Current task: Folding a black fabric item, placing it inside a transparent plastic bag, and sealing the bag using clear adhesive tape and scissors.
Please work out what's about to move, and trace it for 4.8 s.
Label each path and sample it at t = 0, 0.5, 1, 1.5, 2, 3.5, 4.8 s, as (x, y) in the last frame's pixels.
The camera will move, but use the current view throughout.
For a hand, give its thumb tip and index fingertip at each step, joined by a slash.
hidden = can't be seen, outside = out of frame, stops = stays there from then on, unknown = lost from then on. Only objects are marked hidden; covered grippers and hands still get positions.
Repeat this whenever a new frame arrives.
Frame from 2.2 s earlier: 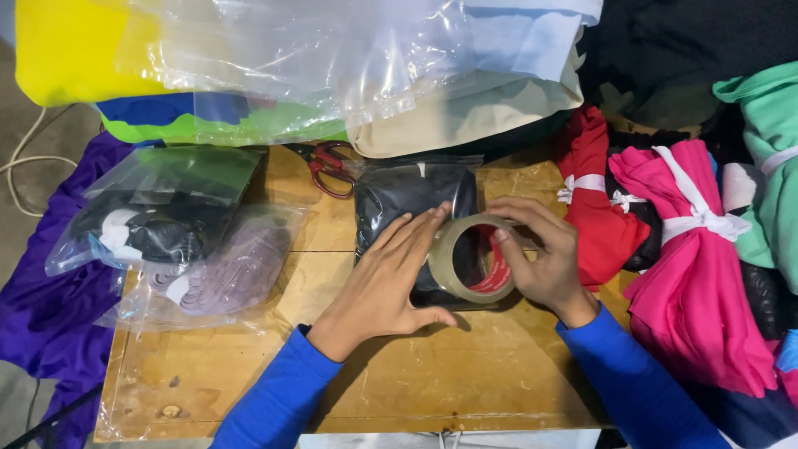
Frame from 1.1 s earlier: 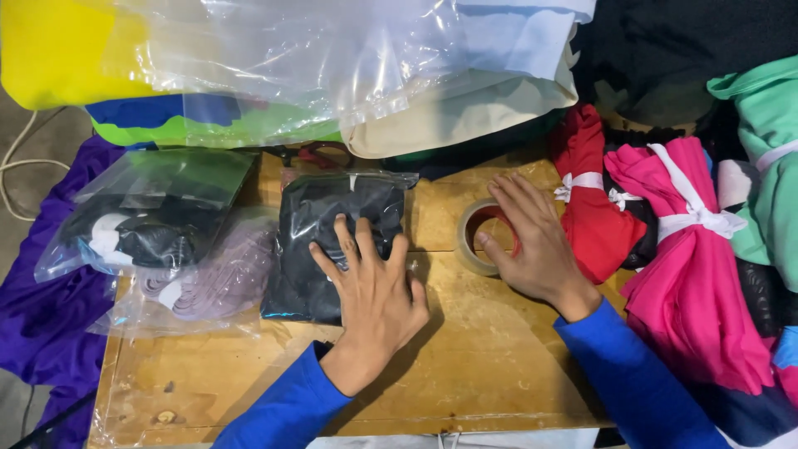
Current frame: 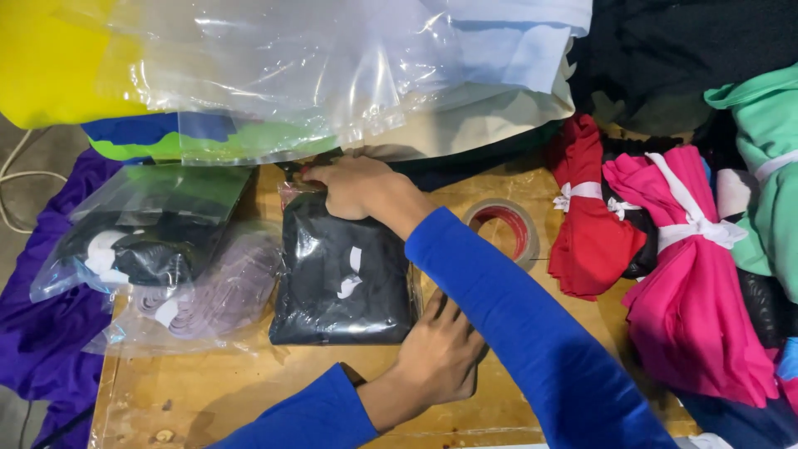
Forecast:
red-handled scissors: (297, 175) (300, 175) (288, 189) (292, 194) (330, 201) (390, 252) (446, 224)
clear bag with white-tied dark bundle: (141, 233) (141, 233) (141, 233) (141, 233) (141, 233) (187, 241) (203, 243)
clear bag of lilac cord: (207, 294) (207, 294) (207, 294) (207, 294) (207, 294) (172, 324) (209, 324)
left hand: (470, 355)/(487, 316) (476, 353)/(498, 314) (471, 358)/(497, 314) (496, 367)/(502, 374) (342, 292)/(358, 291) (269, 277)/(235, 233) (499, 347)/(526, 311)
right hand: (339, 193)/(304, 175) (359, 182)/(315, 180) (320, 168)/(309, 173) (325, 164)/(322, 170) (363, 170)/(355, 163) (276, 266)/(218, 224) (484, 219)/(472, 213)

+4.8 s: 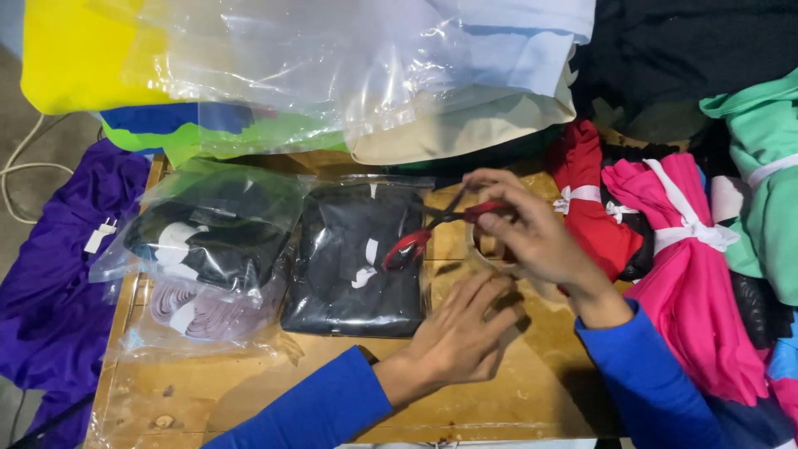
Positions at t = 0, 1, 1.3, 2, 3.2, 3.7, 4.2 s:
roll of clear adhesive tape: (501, 239) (446, 265) (448, 257) (468, 237) (454, 220) stops
red-handled scissors: (444, 221) (502, 228) (519, 221) stops
left hand: (492, 343)/(519, 308) (397, 244)/(413, 264) (399, 222)/(426, 237) (449, 268)/(452, 209) (446, 262)/(440, 195) (448, 268)/(445, 212) (453, 270)/(448, 214)
right hand: (480, 217)/(469, 210) (519, 231)/(478, 210) (495, 263)/(480, 236) (478, 254)/(480, 215) (454, 264)/(479, 234) (462, 246)/(472, 241) (459, 251)/(463, 252)

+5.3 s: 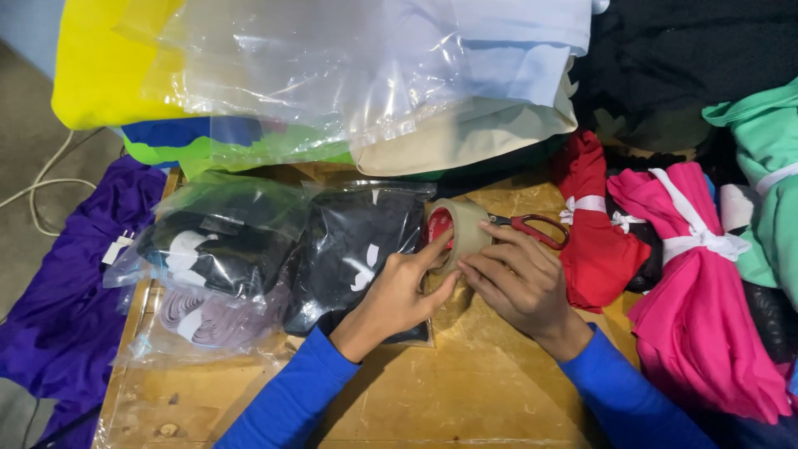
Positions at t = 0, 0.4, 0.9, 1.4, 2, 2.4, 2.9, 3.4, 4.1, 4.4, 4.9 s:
roll of clear adhesive tape: (456, 232) (459, 236) (456, 236) (459, 237) (458, 237) (459, 236) (460, 235) (463, 246) (456, 244) (461, 245) (469, 258)
left hand: (457, 282)/(457, 233) (459, 283)/(458, 234) (455, 277)/(455, 229) (456, 283)/(461, 240) (454, 284)/(461, 243) (453, 282)/(460, 242) (454, 277)/(460, 235) (441, 270)/(453, 236) (433, 259)/(443, 243) (445, 273)/(449, 243) (434, 258)/(457, 244)
right hand: (457, 261)/(461, 263) (479, 241)/(485, 245) (465, 261)/(472, 242) (455, 266)/(469, 256) (456, 262)/(471, 259) (459, 262)/(466, 264) (467, 261)/(466, 242) (450, 293)/(470, 210) (451, 303)/(478, 202) (456, 295)/(480, 204) (482, 283)/(479, 216)

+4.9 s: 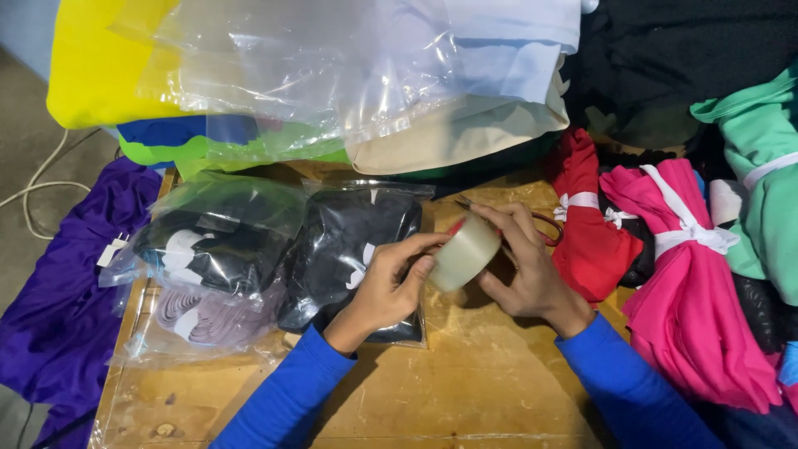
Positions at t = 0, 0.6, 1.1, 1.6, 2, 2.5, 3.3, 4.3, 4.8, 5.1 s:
roll of clear adhesive tape: (464, 252) (468, 223) (456, 234) (462, 236) stops
left hand: (430, 252)/(452, 238) (423, 242)/(422, 221) (449, 265)/(464, 229) (461, 277)/(467, 242) (444, 286)/(469, 250) (452, 291)/(464, 259) stops
right hand: (477, 276)/(474, 210) (455, 275)/(474, 254) (457, 285)/(442, 268) (469, 278)/(450, 259) (463, 287)/(448, 275) (460, 283)/(442, 262) (467, 287)/(450, 258) (468, 281)/(447, 263) (473, 276)/(457, 257) (475, 279)/(457, 263)

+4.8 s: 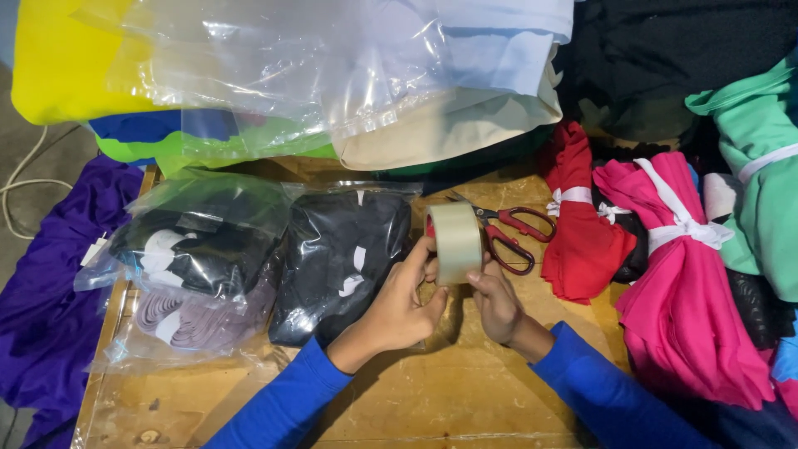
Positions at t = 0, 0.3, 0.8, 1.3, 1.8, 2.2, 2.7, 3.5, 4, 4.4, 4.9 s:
left hand: (452, 291)/(463, 258) (449, 290)/(459, 257) (440, 290)/(461, 257) (434, 278)/(447, 252) (438, 280)/(451, 252) (437, 285)/(449, 254) (433, 285)/(449, 255) (439, 282)/(454, 247) (429, 283)/(450, 248) (431, 281)/(452, 241) (437, 283)/(448, 228)
right hand: (464, 276)/(448, 256) (467, 279)/(449, 262) (456, 285)/(438, 259) (428, 299)/(427, 281) (422, 289)/(428, 272) (427, 293)/(424, 268) (423, 294)/(426, 272) (411, 292)/(423, 272) (424, 293)/(425, 275) (421, 292)/(424, 274) (431, 286)/(426, 267)

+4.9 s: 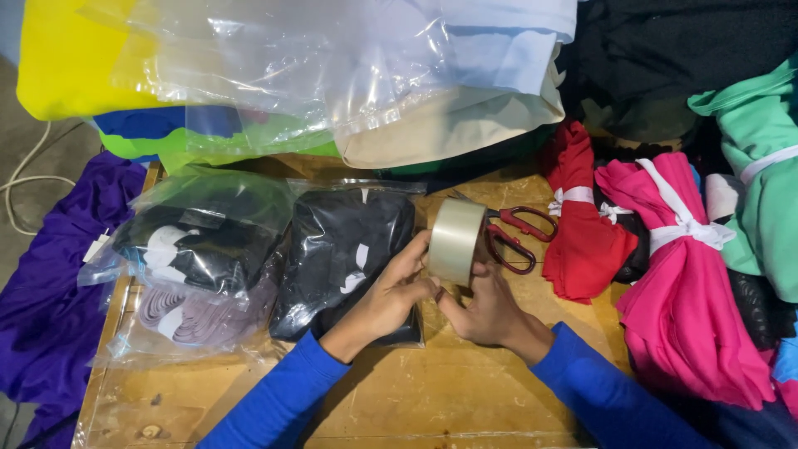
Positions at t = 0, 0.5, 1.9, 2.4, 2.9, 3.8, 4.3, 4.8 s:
left hand: (438, 282)/(450, 227) (443, 276)/(448, 221) (441, 291)/(448, 222) (442, 287)/(451, 223) (445, 280)/(455, 225) (446, 269)/(466, 224) (455, 284)/(467, 223) (445, 268)/(466, 224)
right hand: (432, 285)/(428, 265) (427, 284)/(429, 265) (432, 291)/(435, 269) (435, 287)/(437, 266) (424, 290)/(433, 269) (459, 271)/(430, 260) (440, 284)/(424, 265) (448, 276)/(430, 264)

